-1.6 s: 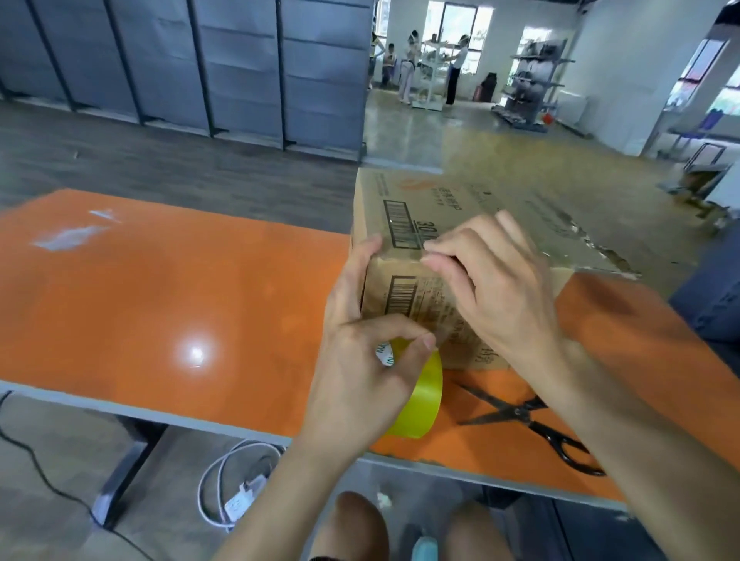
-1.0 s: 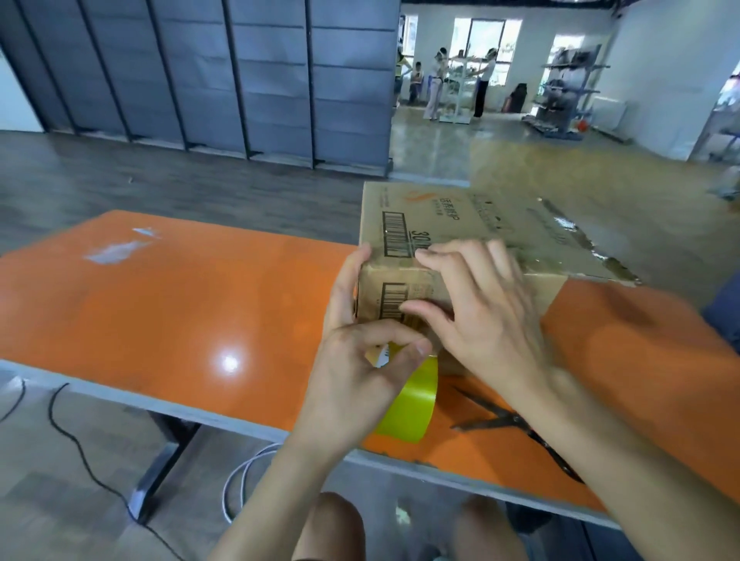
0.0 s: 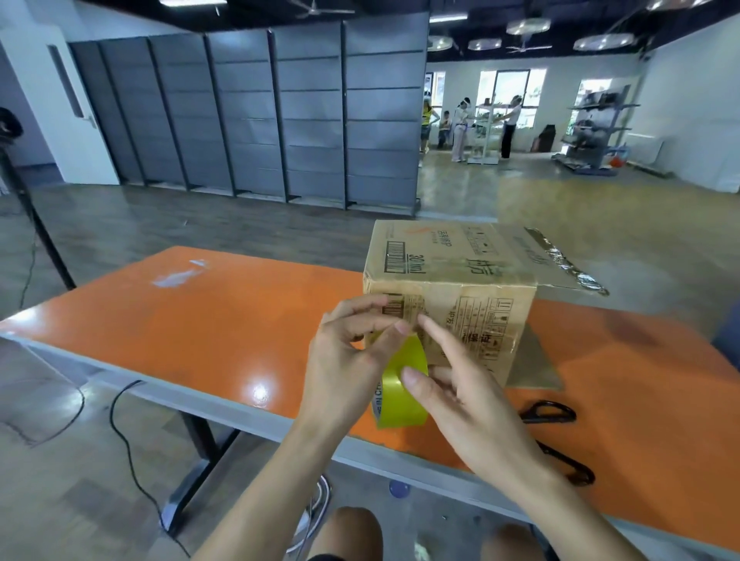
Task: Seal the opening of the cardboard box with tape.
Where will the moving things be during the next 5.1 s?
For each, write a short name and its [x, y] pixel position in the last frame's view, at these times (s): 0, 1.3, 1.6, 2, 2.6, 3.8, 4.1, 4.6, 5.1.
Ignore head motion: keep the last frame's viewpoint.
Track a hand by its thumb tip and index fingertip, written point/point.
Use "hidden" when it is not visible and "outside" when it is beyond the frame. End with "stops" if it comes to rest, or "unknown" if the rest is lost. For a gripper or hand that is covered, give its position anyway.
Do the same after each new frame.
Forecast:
yellow tape roll: [399, 382] [374, 372] [370, 379] [370, 381] [372, 386] [393, 375] [386, 358] [392, 351] [393, 358]
left hand: [404, 325]/[413, 324] [387, 332]/[391, 332] [386, 336]/[391, 338] [388, 337]/[393, 340] [382, 340]/[387, 342] [384, 256]/[392, 267] [380, 248]/[387, 256] [362, 237]/[375, 255] [378, 247]/[374, 258]
right hand: [405, 374]/[416, 308] [372, 272]/[372, 276] [367, 268]/[374, 274] [367, 266]/[380, 277] [400, 278]/[389, 263] [397, 321]/[389, 313] [392, 305]/[382, 303] [393, 290]/[383, 278] [392, 297]/[383, 288]

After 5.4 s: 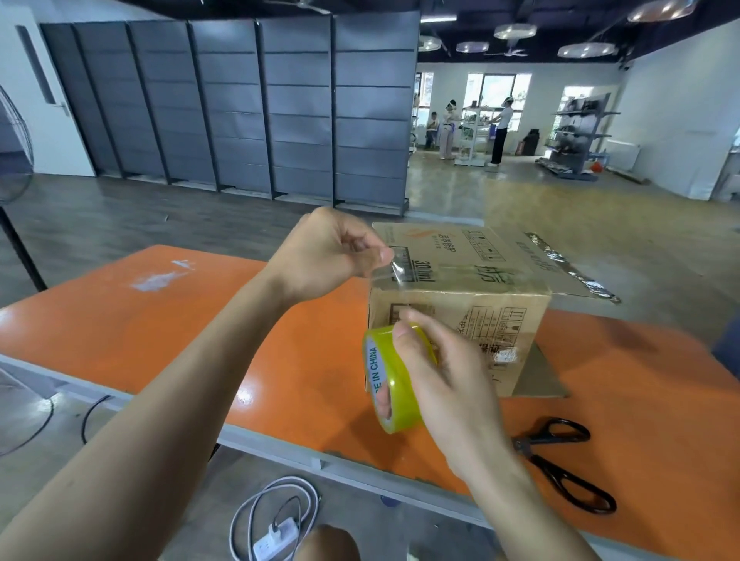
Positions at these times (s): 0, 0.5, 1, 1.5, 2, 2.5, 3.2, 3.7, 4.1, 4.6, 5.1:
left hand: [390, 254]/[383, 265] [392, 258]/[387, 264] [396, 258]/[389, 263] [395, 268]/[393, 258] [393, 287]/[402, 274] [409, 286]/[413, 277] [392, 316]/[389, 261] [424, 299]/[417, 265] [373, 281]/[389, 261] [366, 289]/[379, 260] [370, 302]/[370, 276]
right hand: [396, 324]/[390, 309] [387, 323]/[391, 295] [391, 323]/[395, 294] [392, 329]/[395, 303] [392, 326]/[392, 303] [390, 334]/[405, 307] [390, 334]/[399, 327] [399, 349]/[413, 317] [399, 350]/[411, 322] [399, 352]/[409, 324] [394, 352]/[406, 327]

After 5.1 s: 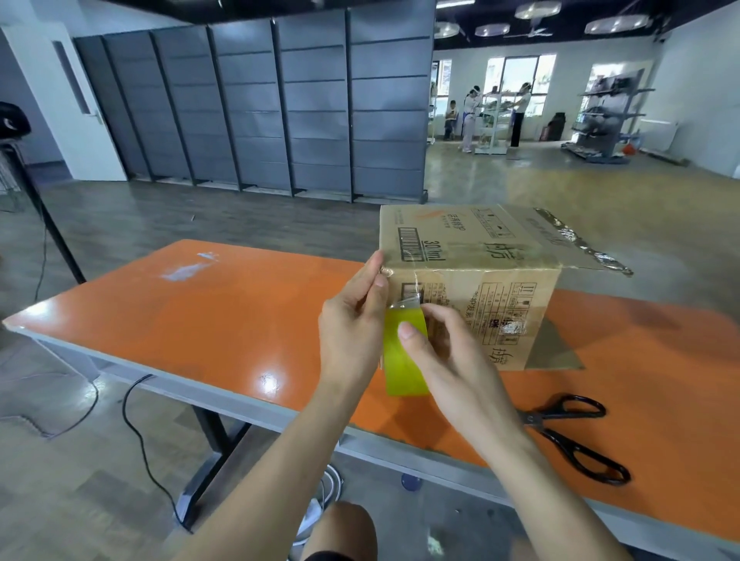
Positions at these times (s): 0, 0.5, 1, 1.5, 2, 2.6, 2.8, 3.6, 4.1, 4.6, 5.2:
yellow tape roll: [405, 350] [408, 350] [412, 350] [412, 350] [410, 350] [407, 351] [408, 357] [397, 353] [392, 371] [365, 349] [352, 262]
black-handled scissors: [535, 419] [535, 419] [535, 419] [539, 427] [543, 438] [544, 422] [543, 355] [481, 301] [506, 327] [481, 401] [481, 401]
left hand: [379, 279]/[380, 255] [392, 292]/[383, 265] [401, 308]/[386, 281] [398, 309]/[394, 300] [400, 304]/[393, 298] [399, 302]/[391, 297] [401, 307]/[397, 309] [400, 297]/[401, 304] [395, 310]/[390, 324] [354, 299]/[346, 303] [400, 249]/[348, 237]
right hand: [402, 325]/[416, 303] [408, 318]/[416, 298] [493, 377]/[467, 362] [575, 436]/[529, 405] [555, 451]/[536, 410] [574, 433]/[540, 415] [570, 377]/[540, 362] [506, 325]/[478, 298] [530, 343]/[500, 323] [494, 370]/[473, 356] [405, 270]/[404, 260]

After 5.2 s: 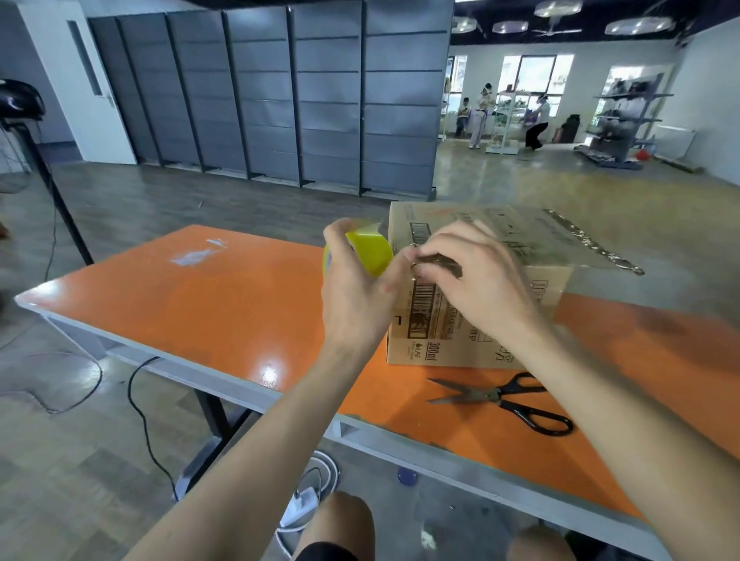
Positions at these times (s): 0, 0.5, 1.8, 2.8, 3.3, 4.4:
yellow tape roll: [365, 254] [373, 270] [361, 298] [365, 301] [388, 334] [424, 332]
left hand: [415, 243]/[363, 228] [410, 282]/[370, 246] [394, 301]/[358, 276] [384, 288]/[366, 277] [392, 272]/[390, 278] [383, 248]/[383, 254]
right hand: [418, 265]/[418, 255] [422, 276]/[424, 259] [413, 264]/[423, 261] [402, 255]/[423, 258] [422, 288]/[415, 266] [412, 285]/[416, 273]

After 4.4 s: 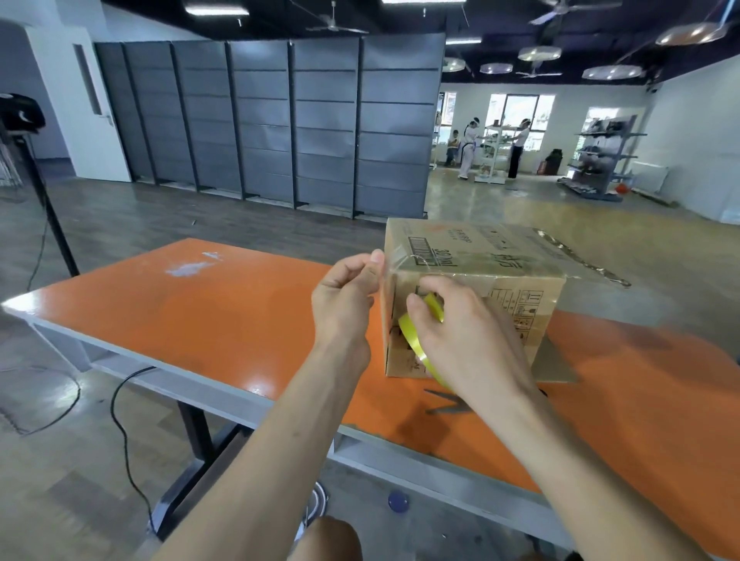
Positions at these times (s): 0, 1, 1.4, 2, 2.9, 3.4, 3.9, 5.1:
yellow tape roll: [423, 338] [430, 346] [437, 342] [438, 330] [441, 356] [448, 360] [418, 347] [433, 351]
black-handled scissors: [462, 405] [462, 405] [462, 405] [462, 405] [462, 405] [515, 417] [539, 401] [525, 283]
left hand: [384, 257]/[383, 262] [400, 272]/[388, 286] [397, 264]/[415, 250] [421, 273]/[406, 239] [425, 310]/[405, 322] [431, 314]/[429, 320] [405, 306]/[408, 307] [432, 307]/[431, 309]
right hand: [412, 290]/[415, 281] [420, 295]/[434, 255] [424, 293]/[432, 254] [431, 294]/[441, 255] [504, 374]/[471, 366] [536, 421]/[499, 394] [558, 416]/[536, 399] [539, 304]/[511, 289]

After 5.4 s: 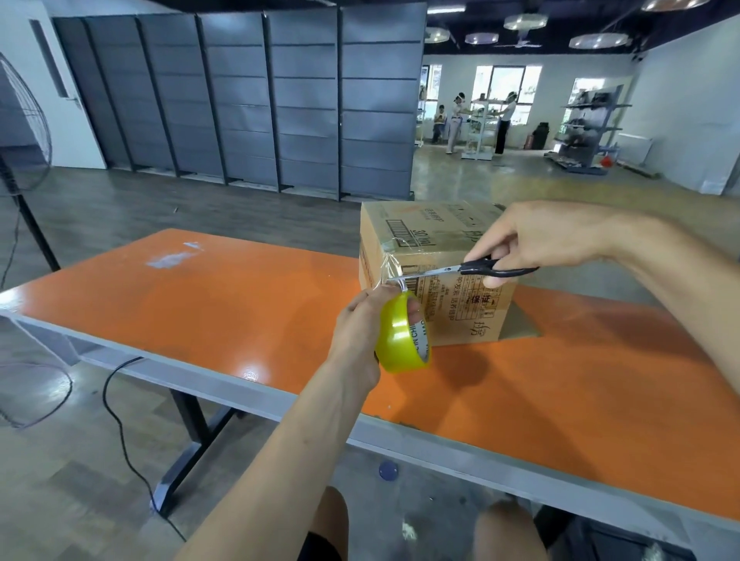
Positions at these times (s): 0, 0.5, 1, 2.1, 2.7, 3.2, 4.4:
yellow tape roll: [402, 332] [399, 347] [365, 342] [359, 273] [359, 273] [360, 271] [355, 266]
black-handled scissors: [462, 268] [509, 337] [473, 371] stops
left hand: [401, 292]/[402, 294] [408, 310]/[409, 306] [365, 301]/[363, 303] [380, 262]/[367, 257] [385, 265]/[367, 259] [387, 260]/[367, 256] [371, 236]/[356, 247]
right hand: [483, 284]/[458, 273] [530, 353]/[509, 339] [492, 345]/[467, 339] [414, 246]/[403, 251] [393, 257]/[404, 253] [394, 269]/[406, 253] [400, 259]/[401, 242]

